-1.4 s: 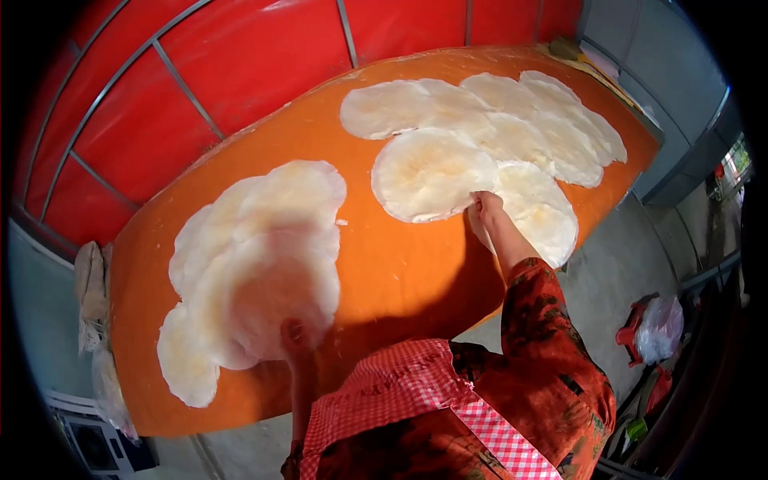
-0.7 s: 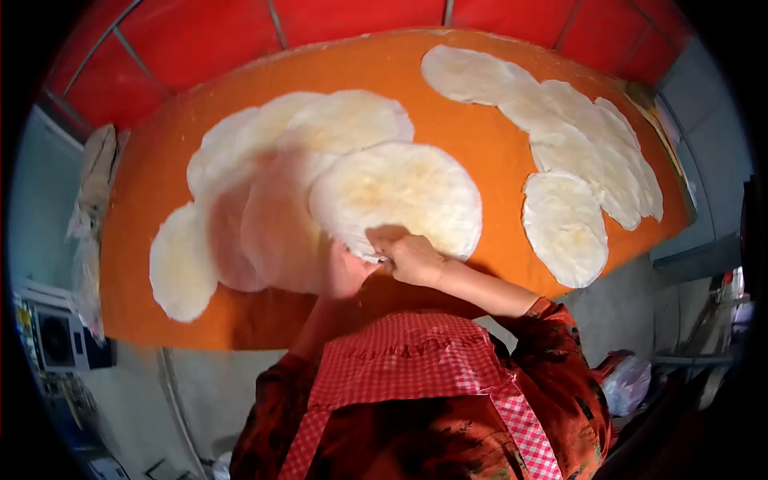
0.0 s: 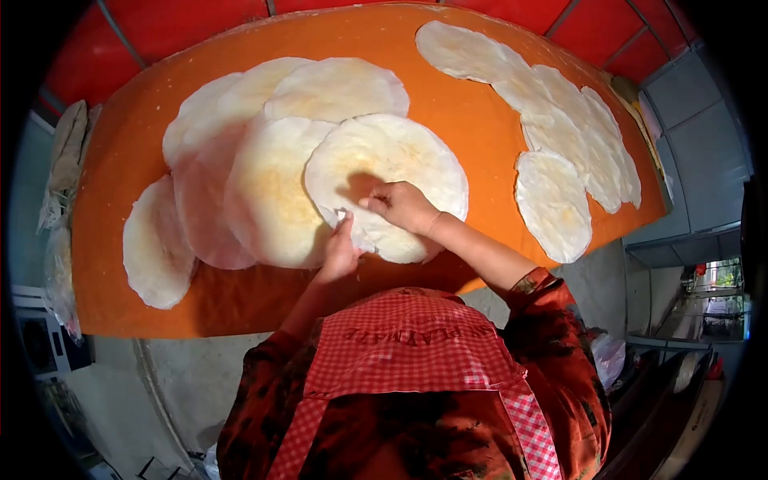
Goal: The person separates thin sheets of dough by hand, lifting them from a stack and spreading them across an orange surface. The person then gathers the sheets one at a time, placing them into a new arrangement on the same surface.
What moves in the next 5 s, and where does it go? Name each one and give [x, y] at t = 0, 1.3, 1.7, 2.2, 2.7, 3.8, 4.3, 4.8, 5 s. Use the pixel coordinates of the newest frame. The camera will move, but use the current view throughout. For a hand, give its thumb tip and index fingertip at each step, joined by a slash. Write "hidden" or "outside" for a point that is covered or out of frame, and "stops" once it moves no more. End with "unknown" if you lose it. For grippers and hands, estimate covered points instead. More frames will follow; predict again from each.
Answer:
thin round dough sheet stack: [386, 187] [393, 186] [407, 168] [389, 170] [384, 176] stops
thin round dough sheet stack: [461, 52] [461, 52] [461, 52] [461, 52] [461, 52] [402, 198] [400, 185] [405, 187] [409, 192]
left hand: [348, 213]/[356, 213] [345, 212]/[359, 209] [380, 187]/[383, 178] [366, 253]/[364, 257] [403, 246]/[403, 238] [359, 213]/[380, 204] [350, 223]/[372, 215] [365, 231]/[369, 227] [363, 238]/[365, 236]
right hand: [368, 205]/[375, 206] [382, 239]/[379, 224] [421, 216]/[406, 192] [431, 199]/[428, 189] [484, 86]/[479, 84] [464, 250]/[443, 234] [385, 252]/[382, 223] [397, 226]/[397, 210] [496, 119]/[486, 104]

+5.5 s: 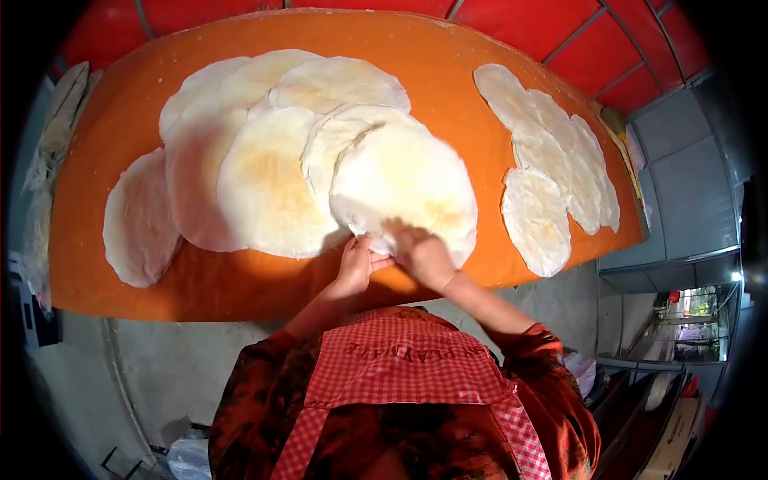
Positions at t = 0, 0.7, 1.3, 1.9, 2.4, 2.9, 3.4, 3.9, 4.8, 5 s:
thin round dough sheet stack: [404, 194] [409, 41] [397, 92] stops
thin round dough sheet stack: [536, 222] [536, 222] [522, 222] [559, 205] [477, 229] [474, 230] [485, 238] [479, 229] [427, 177] [427, 177]
left hand: [368, 233]/[375, 235] [388, 255]/[387, 254] [389, 253]/[386, 253] [388, 252]/[384, 252] [466, 271]/[469, 259] [464, 282]/[459, 263] [454, 274]/[452, 267] [480, 270]/[467, 259] [474, 239]/[473, 234] [497, 248]/[497, 242]
right hand: [401, 249]/[397, 219] [482, 78]/[482, 77] [570, 251]/[573, 253] [609, 195]/[607, 190] [472, 290]/[469, 268] [479, 279]/[474, 267] [608, 181]/[604, 171] [516, 291]/[513, 286] [569, 211]/[571, 214] [568, 197]/[568, 203]

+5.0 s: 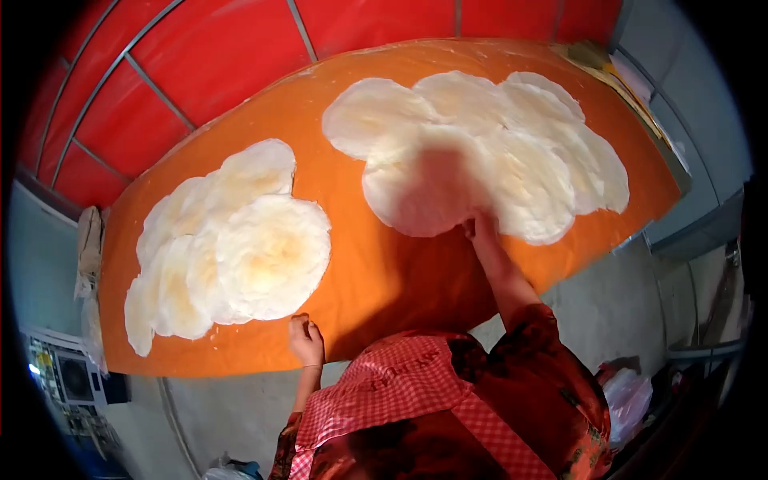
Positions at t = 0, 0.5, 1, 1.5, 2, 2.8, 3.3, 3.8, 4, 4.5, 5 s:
thin round dough sheet stack: [372, 116] [376, 119] [360, 102] [361, 228] [365, 224] [367, 220] [295, 96] [314, 163] stops
thin round dough sheet stack: [426, 180] [426, 180] [426, 180] [426, 180] [426, 180] [426, 180] [426, 180] [426, 180] [428, 182] [424, 151] [403, 261]
left hand: [310, 325]/[307, 319] [307, 320]/[307, 319] [315, 325]/[305, 317] [285, 258]/[310, 243] [302, 264]/[326, 257] [314, 266]/[328, 263] [342, 291]/[341, 285] [344, 291]/[345, 285] [346, 291]/[348, 288] [340, 283]/[344, 281] [326, 285]/[350, 275]
right hand: [470, 209]/[470, 220] [425, 141]/[427, 147] [352, 65]/[351, 61] [387, 281]/[377, 261] [337, 273]/[334, 262] [339, 280]/[333, 263] [271, 120]/[269, 118] [403, 216]/[403, 208] [473, 218]/[472, 217] [447, 107]/[443, 89] [351, 299]/[351, 290]

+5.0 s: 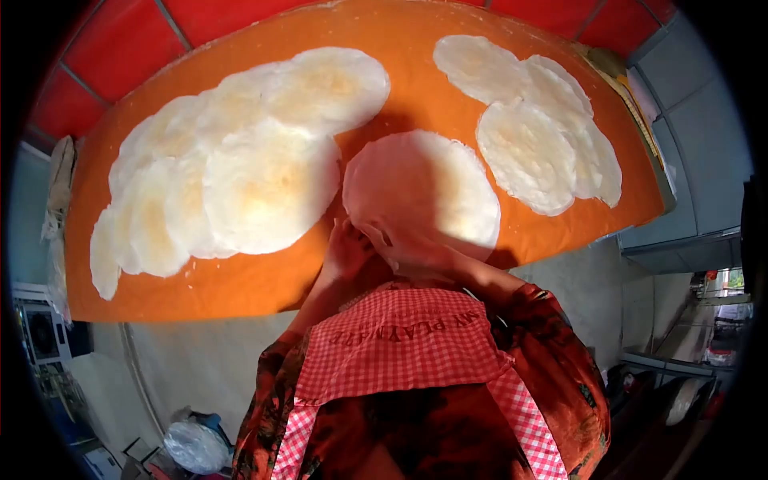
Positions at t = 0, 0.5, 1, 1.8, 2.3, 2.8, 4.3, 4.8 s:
thin round dough sheet stack: [421, 202] [422, 203] [420, 203] [423, 208] [417, 213] [419, 213] [329, 198] [329, 198]
left hand: [337, 217]/[363, 210] [371, 221]/[376, 219] [374, 231]/[380, 221] [368, 225]/[379, 222] [369, 219]/[379, 210] [364, 221]/[372, 213] [379, 226]/[382, 222] [423, 241]/[422, 236]
right hand: [371, 233]/[368, 224] [378, 227]/[381, 235] [437, 179]/[432, 187] [375, 214]/[369, 211] [417, 214]/[411, 206] [488, 223]/[493, 224] [498, 189]/[497, 193] [521, 95]/[518, 96]

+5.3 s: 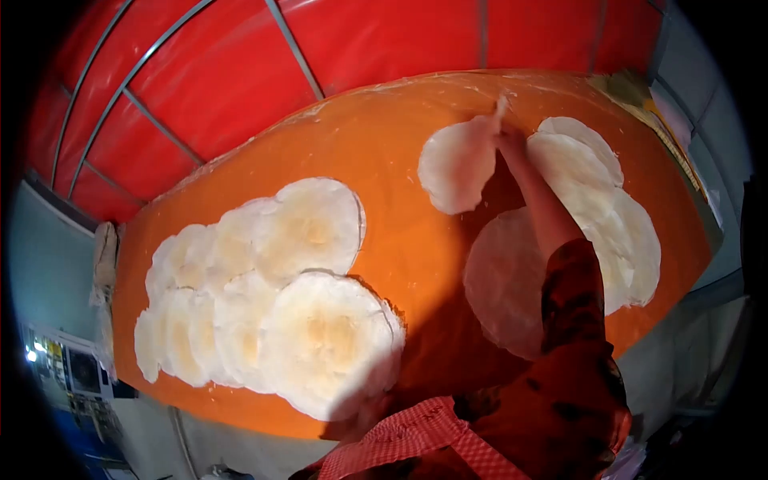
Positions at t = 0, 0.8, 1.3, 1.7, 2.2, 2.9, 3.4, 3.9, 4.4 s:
thin round dough sheet stack: [461, 162] [405, 331] [407, 331] [419, 310] [413, 318] [427, 280] [373, 180] [372, 197] [372, 197]
thin round dough sheet stack: [514, 282] [514, 282] [514, 282] [514, 282] [514, 282] [514, 282] [514, 282] [531, 277] [535, 274]
left hand: [392, 396]/[389, 386] [340, 388]/[354, 380] [348, 386]/[361, 378] [343, 400]/[358, 391] [352, 398]/[362, 392] [391, 409]/[400, 397] [409, 395]/[410, 394] [409, 398]/[409, 398] [404, 404]/[407, 398]
right hand: [491, 137]/[489, 134] [365, 406]/[371, 403] [421, 209]/[436, 208] [378, 387]/[373, 379] [359, 408]/[355, 404] [401, 318]/[394, 312] [353, 299]/[334, 272] [577, 307]/[579, 296] [568, 264]/[569, 242]

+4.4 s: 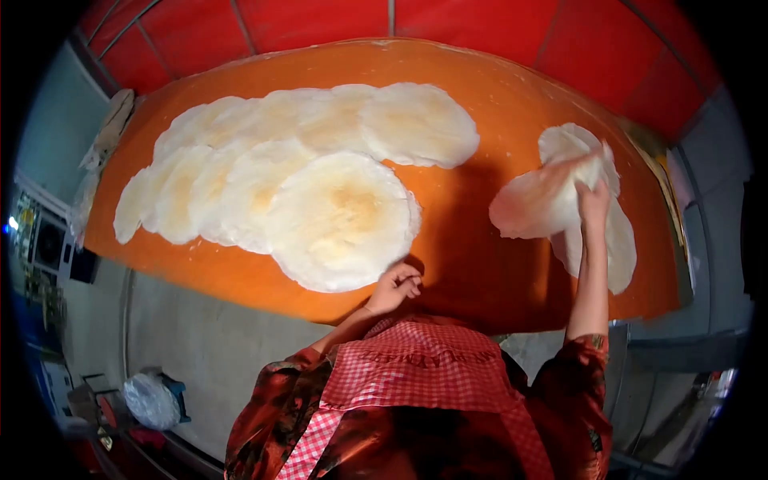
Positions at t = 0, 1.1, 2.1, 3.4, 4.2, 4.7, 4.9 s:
thin round dough sheet stack: [546, 198] [433, 237] [484, 148] [396, 203] stops
thin round dough sheet stack: [566, 144] [566, 144] [566, 144] [566, 144] [573, 158] [510, 223] [507, 240]
left hand: [411, 280]/[416, 274] [389, 264]/[396, 269] [419, 290]/[420, 281] [484, 289]/[483, 289] [493, 282]/[493, 281] [490, 256]/[493, 251] [479, 262]/[491, 257]
right hand: [576, 185]/[579, 172] [510, 175]/[509, 174] [522, 145]/[520, 145] [602, 236]/[601, 236] [606, 144]/[607, 142] [524, 272]/[527, 264] [511, 297]/[513, 283]

